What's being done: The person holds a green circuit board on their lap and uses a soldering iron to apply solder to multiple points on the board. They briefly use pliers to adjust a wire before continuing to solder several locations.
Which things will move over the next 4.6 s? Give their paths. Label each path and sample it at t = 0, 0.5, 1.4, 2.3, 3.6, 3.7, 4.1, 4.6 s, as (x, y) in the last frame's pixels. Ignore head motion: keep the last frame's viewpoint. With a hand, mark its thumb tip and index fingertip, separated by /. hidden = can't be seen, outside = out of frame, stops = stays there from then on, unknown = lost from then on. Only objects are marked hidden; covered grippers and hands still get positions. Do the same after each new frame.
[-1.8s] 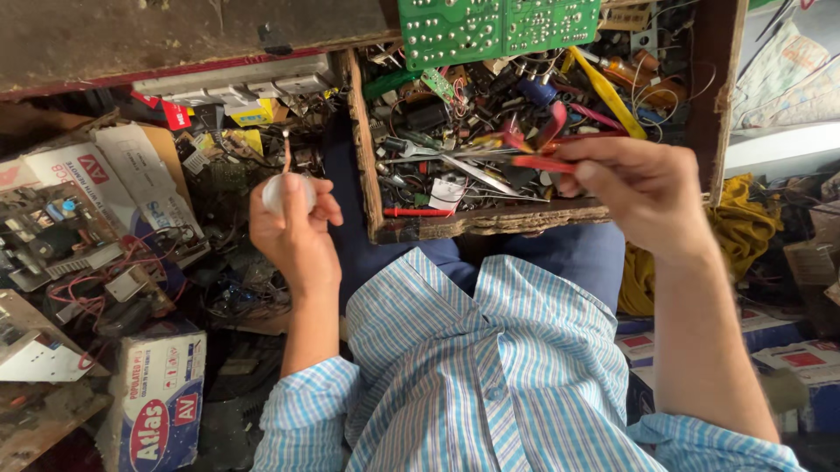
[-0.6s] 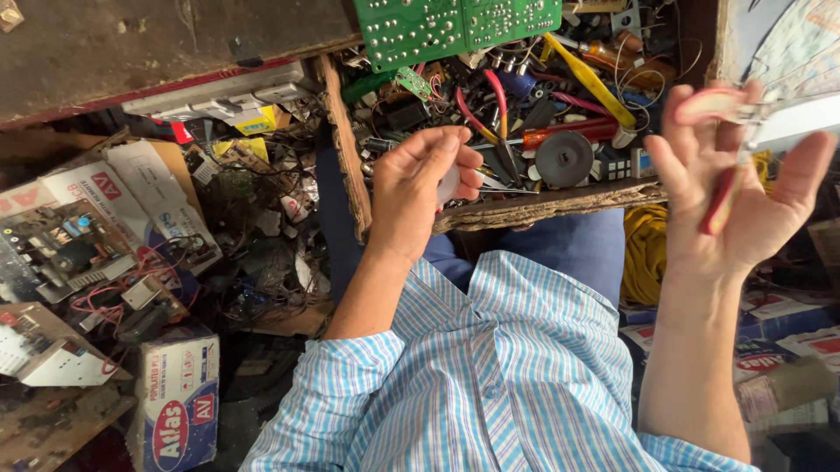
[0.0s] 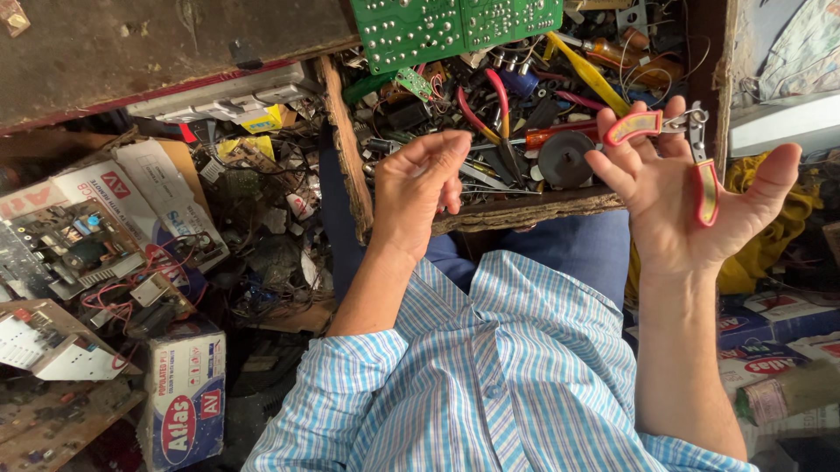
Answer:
white spool of copper desoldering wick: (442, 191) (434, 193) hidden (418, 186) (437, 210) (440, 208) (444, 209) (436, 209)
wire cutters with red and yellow handles: (682, 144) (675, 159) (565, 196) (521, 184) (502, 196) stops
left hand: (461, 144)/(468, 143) (433, 153)/(437, 127) (459, 152)/(469, 159) (449, 157)/(463, 156) (466, 178)/(467, 168) (468, 178)/(469, 168) (470, 179)/(470, 167) (468, 176)/(467, 174)
right hand: (802, 164)/(682, 132) (733, 202)/(669, 104) (557, 238)/(581, 141) (513, 223)/(544, 123) (497, 236)/(523, 133) (494, 237)/(523, 136) (492, 244)/(516, 150) (492, 240)/(509, 164)

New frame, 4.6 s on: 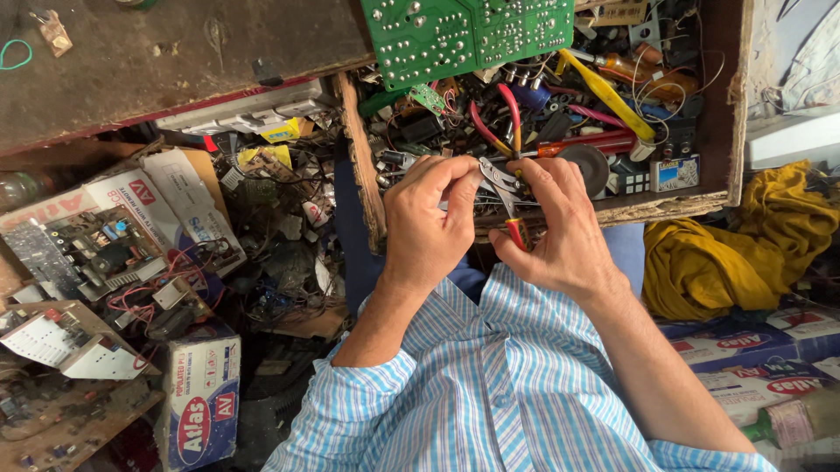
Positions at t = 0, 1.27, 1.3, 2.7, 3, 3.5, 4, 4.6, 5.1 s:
white spool of copper desoldering wick: (444, 203) (448, 213) (447, 215) (462, 203) (452, 199) (460, 208) (458, 206) (457, 204) (425, 204)
wire cutters with red and yellow handles: (507, 193) (565, 156) (566, 152) (565, 138) stops
left hand: (475, 170)/(474, 168) (463, 172)/(477, 154) (461, 172)/(478, 150) (498, 185)/(494, 183) (489, 180)/(486, 182) (498, 187)/(493, 181) (494, 194)/(501, 180) (495, 187)/(503, 192) (461, 186)/(468, 178)
right hand: (500, 235)/(517, 159) (555, 190)/(597, 106) (553, 185)/(600, 102) (526, 182)/(512, 189) (523, 189)/(513, 184) (533, 183)/(515, 181) (528, 182)/(517, 186) (546, 174)/(530, 169) (665, 118)/(672, 105)

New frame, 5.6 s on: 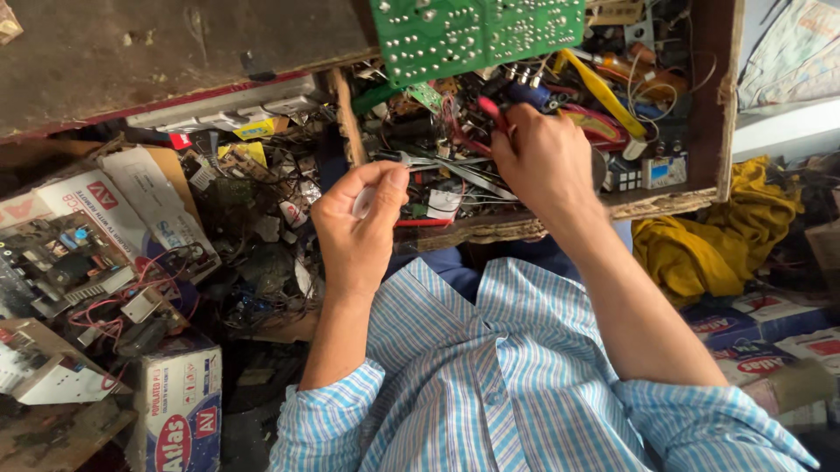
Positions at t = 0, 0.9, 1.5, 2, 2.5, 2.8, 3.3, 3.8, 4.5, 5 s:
white spool of copper desoldering wick: (365, 202) (405, 178) (433, 188) (446, 204) (450, 202) (453, 202) (442, 189) (442, 188) (438, 193) (436, 198)
red-handled needle-nose pliers: (488, 127) (630, 130) (535, 194) (519, 209) (504, 203) (511, 204) (521, 206) (529, 197) (549, 204) (539, 209)
left hand: (400, 174)/(406, 170) (441, 151)/(452, 155) (461, 158)/(461, 156) (470, 163)/(467, 158) (472, 164)/(466, 158) (477, 163)/(472, 162) (474, 161)/(477, 170) (476, 161)/(483, 167) (470, 163)/(472, 166) (473, 170)/(476, 169)
right hand: (494, 130)/(506, 124) (638, 161)/(612, 130) (511, 209)/(496, 174) (498, 225)/(472, 184) (481, 222)/(477, 167) (484, 216)/(485, 171) (488, 220)/(495, 165) (496, 201)/(496, 183) (527, 216)/(513, 177) (524, 216)/(525, 175)

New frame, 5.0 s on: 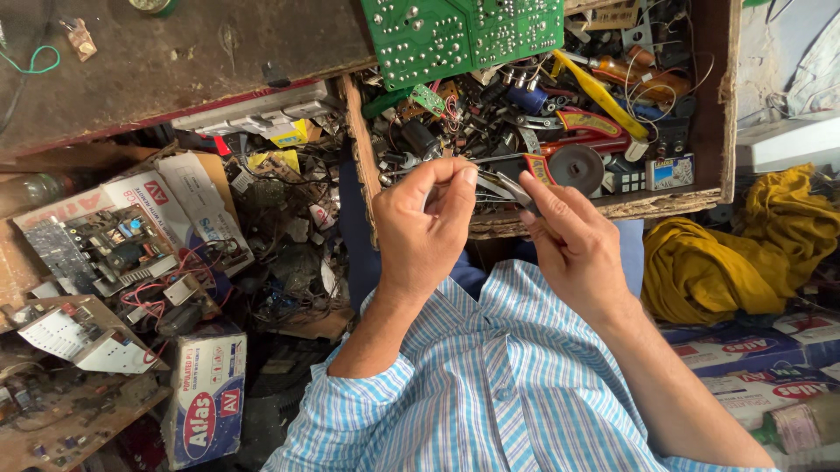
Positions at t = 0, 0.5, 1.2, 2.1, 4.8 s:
white spool of copper desoldering wick: (434, 197) (442, 202) (445, 202) (442, 195) (352, 172)
left hand: (469, 169)/(474, 169) (476, 174)/(477, 173) (477, 179)/(482, 185) (486, 188)/(488, 199) (382, 159)/(370, 117)
right hand: (528, 218)/(526, 176) (511, 218)/(514, 174) (507, 225)/(511, 181) (519, 220)/(517, 182) (474, 443)/(440, 452)

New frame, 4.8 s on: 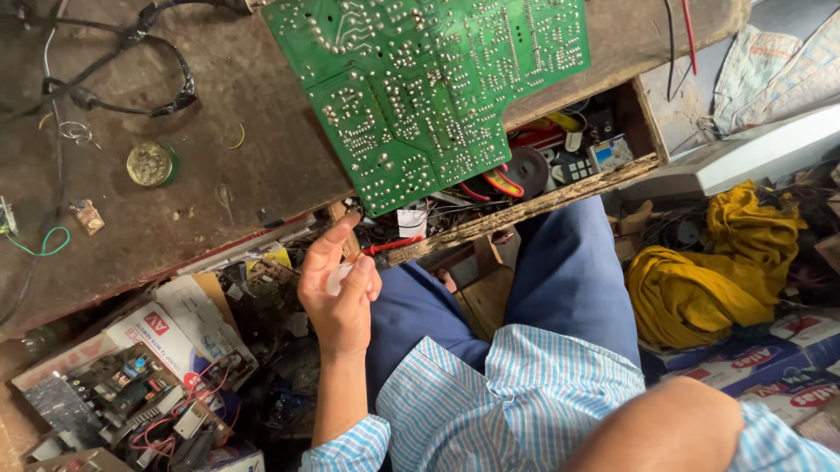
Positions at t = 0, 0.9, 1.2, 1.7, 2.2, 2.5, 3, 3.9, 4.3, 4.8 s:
white spool of copper desoldering wick: (340, 277) (368, 280) (385, 316) (429, 322) (407, 314) (369, 356) (325, 389) (196, 294) (130, 180) (134, 187)
large green circuit board: (427, 79) (428, 76) (447, 93) (464, 104) stops
yellow soldering iron: hidden hidden hidden hidden hidden hidden hidden (642, 217) (370, 124) (251, 174)
left hand: (365, 260)/(347, 225) (402, 266)/(383, 227) (420, 303)/(412, 272) (466, 316)/(460, 283) (437, 295)/(434, 263) (360, 320)/(371, 308) (319, 362)/(315, 356) (213, 282)/(188, 279) (124, 157)/(94, 145) (128, 169)/(99, 158)
right hand: outside (568, 128)/(573, 86) (581, 131)/(589, 87) (598, 100)/(615, 52) (529, 234)/(536, 210) (467, 187)/(466, 174) (442, 180)/(437, 181) (672, 238)/(623, 216) (387, 210)/(399, 138) (260, 182)/(260, 166)

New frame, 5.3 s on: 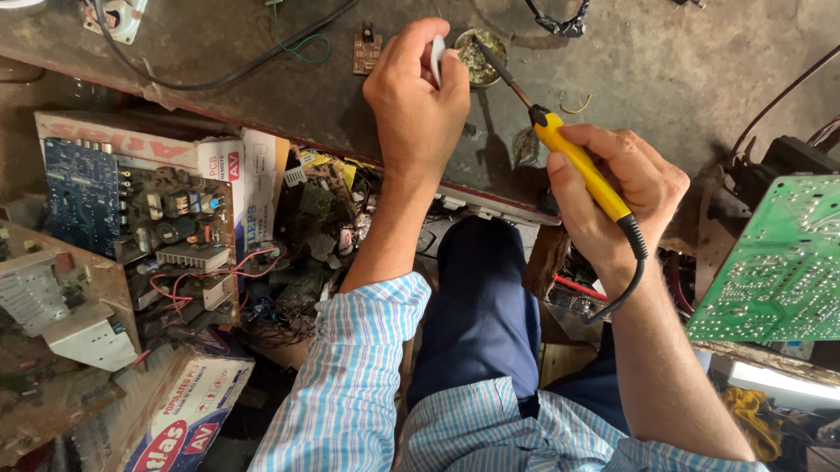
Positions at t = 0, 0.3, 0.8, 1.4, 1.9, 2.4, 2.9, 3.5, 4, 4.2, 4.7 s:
white spool of copper desoldering wick: (437, 60) (438, 60) (412, 47) (685, 229) (732, 223) (714, 259) (694, 271) (713, 318) (712, 294) (707, 290) (691, 275)
large green circuit board: (781, 262) (781, 262) (781, 262) (781, 262) (802, 253) (806, 246) (806, 246) (824, 240) (818, 254) (810, 249) (798, 243)
yellow soldering iron: (562, 147) (560, 146) (685, 337) (768, 454) (769, 451) (758, 435) (789, 451) outside outside outside (778, 435)
left hand: (444, 50)/(442, 26) (445, 50)/(442, 25) (432, 28)/(421, 2) (699, 234)/(705, 209) (750, 225)/(737, 211) (740, 260)/(718, 243) (715, 271)/(695, 254) (741, 314)/(713, 304) (729, 282)/(705, 283) (721, 278)/(698, 280) (706, 263)/(680, 269)
right hand: (565, 152)/(572, 138) (562, 152)/(568, 133) (690, 352)/(715, 338) outside/(781, 465) (760, 467)/(781, 456) (749, 443)/(771, 434) (786, 470)/(803, 453) outside (829, 414)/outside outside (776, 463)/(786, 441)

